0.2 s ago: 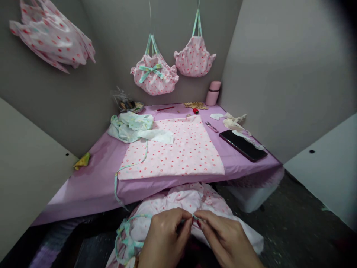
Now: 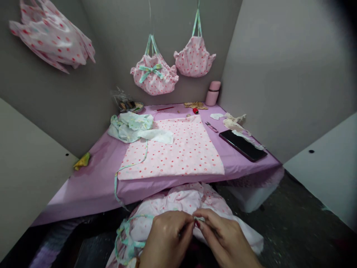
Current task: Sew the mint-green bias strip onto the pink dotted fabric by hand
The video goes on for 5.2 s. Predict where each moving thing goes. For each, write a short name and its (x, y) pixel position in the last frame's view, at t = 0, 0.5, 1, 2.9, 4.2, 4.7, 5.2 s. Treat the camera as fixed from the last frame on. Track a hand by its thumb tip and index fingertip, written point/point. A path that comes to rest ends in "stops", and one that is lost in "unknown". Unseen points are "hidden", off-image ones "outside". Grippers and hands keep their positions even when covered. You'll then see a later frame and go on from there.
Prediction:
mint-green bias strip: (197, 219) (198, 218) (196, 216) (188, 217) (203, 227) (203, 228) (200, 222)
sewing needle with thread: (194, 217) (195, 221) (193, 216) (264, 210) hidden (223, 191) (218, 199)
left hand: (190, 222)/(196, 228) (190, 222)/(197, 228) (187, 220)/(194, 225) (186, 213)/(182, 221) (201, 222)/(196, 230) (199, 225)/(195, 231) (196, 223)/(198, 230)
right hand: (201, 223)/(191, 219) (211, 203)/(201, 197) (207, 205)/(211, 221) (256, 186)/(251, 185) (202, 222)/(203, 230) (222, 191)/(222, 197) (201, 221)/(202, 235)

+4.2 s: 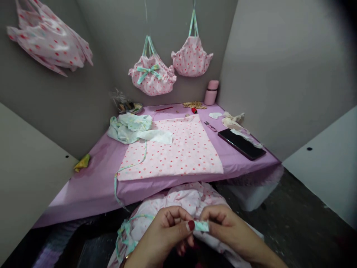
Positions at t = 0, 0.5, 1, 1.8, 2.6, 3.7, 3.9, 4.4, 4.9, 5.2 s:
mint-green bias strip: (201, 226) (200, 227) (198, 221) (196, 216) (194, 214) (193, 217) (195, 219) (198, 222) (191, 210) (185, 217)
sewing needle with thread: hidden (221, 190) (216, 198) (204, 217) (196, 219) (193, 216) (194, 218) (193, 220) (187, 212) (193, 212)
left hand: (198, 221)/(194, 229) (197, 223)/(193, 230) (194, 222)/(196, 228) (191, 219)/(193, 225) (192, 219)/(196, 224) (187, 219)/(194, 226) (190, 222)/(198, 228) (193, 220)/(198, 226) (184, 213)/(188, 221) (184, 209)/(183, 216)
right hand: (200, 221)/(201, 229) (220, 190)/(220, 195) (198, 219)/(200, 233) (210, 221)/(201, 227) (206, 227)/(190, 222) (204, 226)/(191, 223) (202, 224)/(193, 225) (210, 207)/(199, 197) (201, 219)/(201, 232) (185, 233)/(185, 251)

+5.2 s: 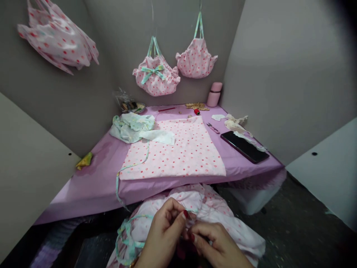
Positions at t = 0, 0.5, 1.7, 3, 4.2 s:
mint-green bias strip: (189, 219) (201, 222) (197, 221) (203, 227) (207, 235)
sewing needle with thread: (196, 214) (207, 214) hidden (215, 201) hidden
left hand: (188, 210)/(186, 218) (194, 221)/(196, 229) (193, 219)/(188, 227) (199, 224)/(193, 231) (203, 228)/(197, 236)
right hand: (187, 235)/(188, 253) (206, 211)/(202, 215) unknown

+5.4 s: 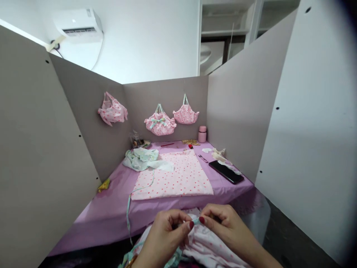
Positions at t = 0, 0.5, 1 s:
mint-green bias strip: (196, 220) (197, 212) (192, 204)
left hand: (195, 220)/(194, 228) (198, 211)/(196, 220) (191, 201)/(189, 211)
right hand: (198, 215)/(202, 229) (199, 207)/(202, 221) (192, 203)/(191, 207)

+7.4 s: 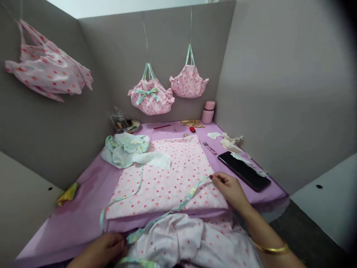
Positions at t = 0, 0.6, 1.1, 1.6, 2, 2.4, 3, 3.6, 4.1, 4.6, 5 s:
mint-green bias strip: (177, 208) (178, 203) (140, 192) (157, 193) (143, 201) (203, 181) (198, 186) (205, 184) (204, 184) (204, 186) (203, 188)
right hand: (212, 177)/(211, 182) (221, 181)/(218, 188) (217, 175)/(215, 181) (210, 179)/(211, 186) (210, 179)/(210, 185) (212, 179)/(211, 185) (214, 178)/(214, 184) (215, 177)/(215, 184) (214, 178)/(214, 185) stops

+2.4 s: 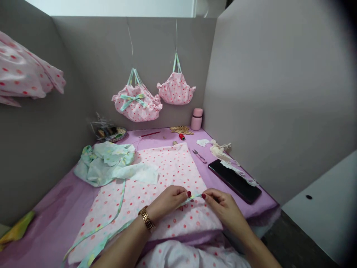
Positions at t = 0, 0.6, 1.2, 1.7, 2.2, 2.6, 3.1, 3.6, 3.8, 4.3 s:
mint-green bias strip: (193, 197) (188, 205) (195, 202) (194, 202) (194, 206) (194, 209) (197, 206) (185, 227) (186, 233) (189, 215)
left hand: (193, 192)/(187, 207) (190, 198)/(190, 215) (192, 203)/(194, 210) (190, 200)/(185, 217) (191, 201)/(182, 219) (191, 204)/(186, 217) (196, 206)/(194, 218) (195, 217)/(196, 226) (195, 224)/(194, 226) (182, 219)/(183, 217)
right hand: (203, 194)/(202, 201) (205, 194)/(205, 201) (206, 193)/(206, 200) (205, 194)/(205, 202) (205, 196)/(205, 204) (206, 197)/(206, 205) (207, 199)/(207, 206) (205, 200)/(206, 208) (206, 202)/(206, 209) (204, 207)/(206, 216)

